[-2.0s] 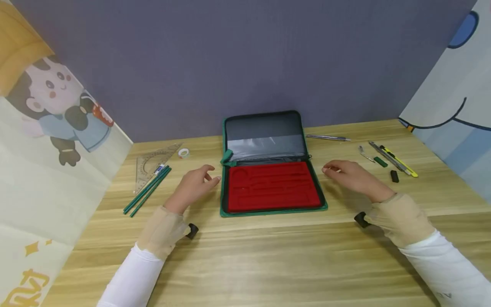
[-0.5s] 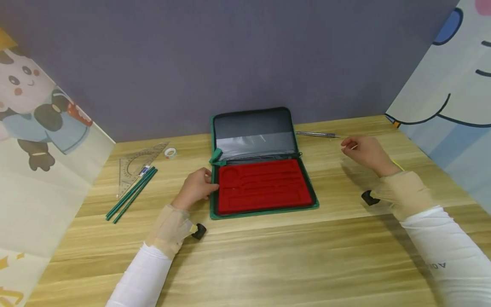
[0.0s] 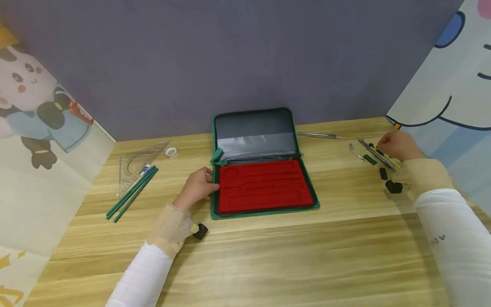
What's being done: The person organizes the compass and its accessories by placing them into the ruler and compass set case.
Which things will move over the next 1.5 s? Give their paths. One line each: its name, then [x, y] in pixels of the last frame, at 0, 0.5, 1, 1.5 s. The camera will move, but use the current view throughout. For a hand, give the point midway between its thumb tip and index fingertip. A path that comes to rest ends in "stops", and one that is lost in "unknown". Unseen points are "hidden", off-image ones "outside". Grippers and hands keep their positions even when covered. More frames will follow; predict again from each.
right hand: [384, 145] [395, 154] [391, 156] [387, 157]

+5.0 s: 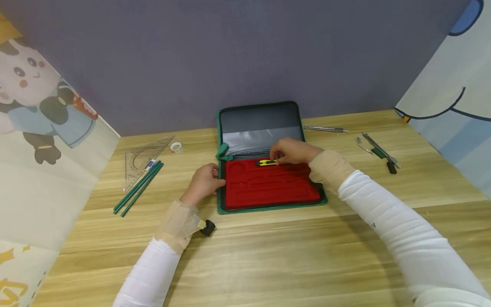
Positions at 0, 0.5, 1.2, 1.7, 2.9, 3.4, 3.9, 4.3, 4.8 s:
small silver pencil sharpener: [358, 140] [358, 140] [358, 140] [358, 140] [358, 140] [358, 140] [357, 139] [354, 139] [341, 140]
right hand: [276, 163] [278, 162] [277, 162] [281, 160] [353, 139] [364, 140] [362, 138] [358, 140] [346, 141]

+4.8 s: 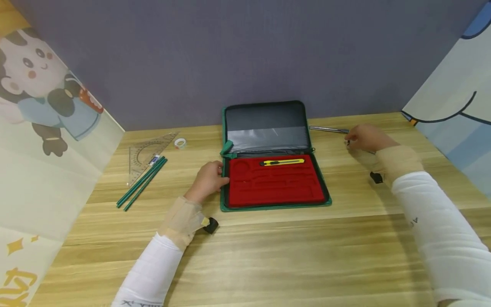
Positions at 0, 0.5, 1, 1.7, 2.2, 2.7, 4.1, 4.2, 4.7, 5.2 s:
small silver pencil sharpener: [348, 142] [327, 144] [309, 145] [284, 151] [267, 159] [259, 161] [255, 160] stops
right hand: [351, 143] [329, 146] [309, 148] [284, 155] [270, 162] [261, 164] [256, 163] stops

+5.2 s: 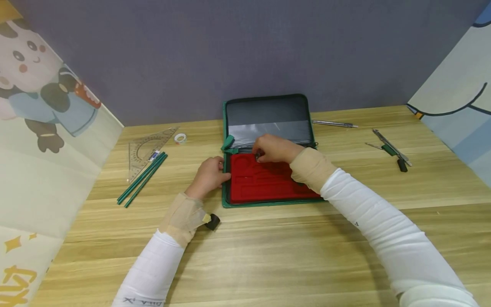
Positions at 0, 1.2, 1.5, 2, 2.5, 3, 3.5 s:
right hand: [257, 159] [258, 158] [259, 158] [272, 151] [293, 145] [328, 137] [373, 138]

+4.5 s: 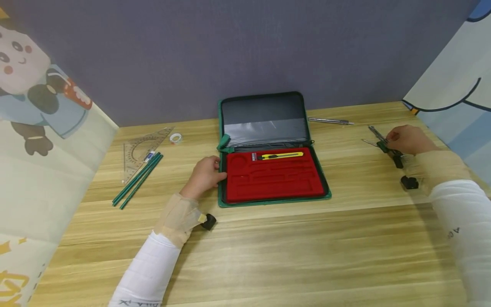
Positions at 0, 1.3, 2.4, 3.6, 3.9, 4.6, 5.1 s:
silver drawing compass: [384, 142] [387, 144] [339, 143] [288, 155] [282, 159] [280, 161] [281, 163]
right hand: [395, 142] [394, 147] [345, 146] [296, 157] [289, 160] stops

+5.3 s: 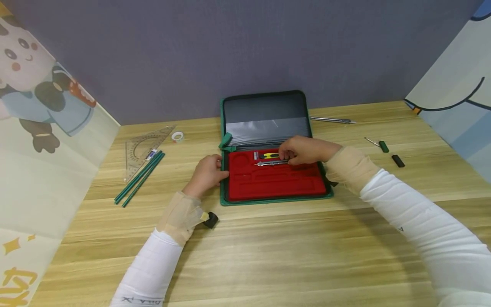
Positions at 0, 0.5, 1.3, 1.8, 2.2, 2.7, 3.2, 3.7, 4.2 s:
right hand: [289, 162] [287, 162] [283, 162] [287, 160] [299, 152] [329, 138] [341, 130] [344, 127] [346, 124]

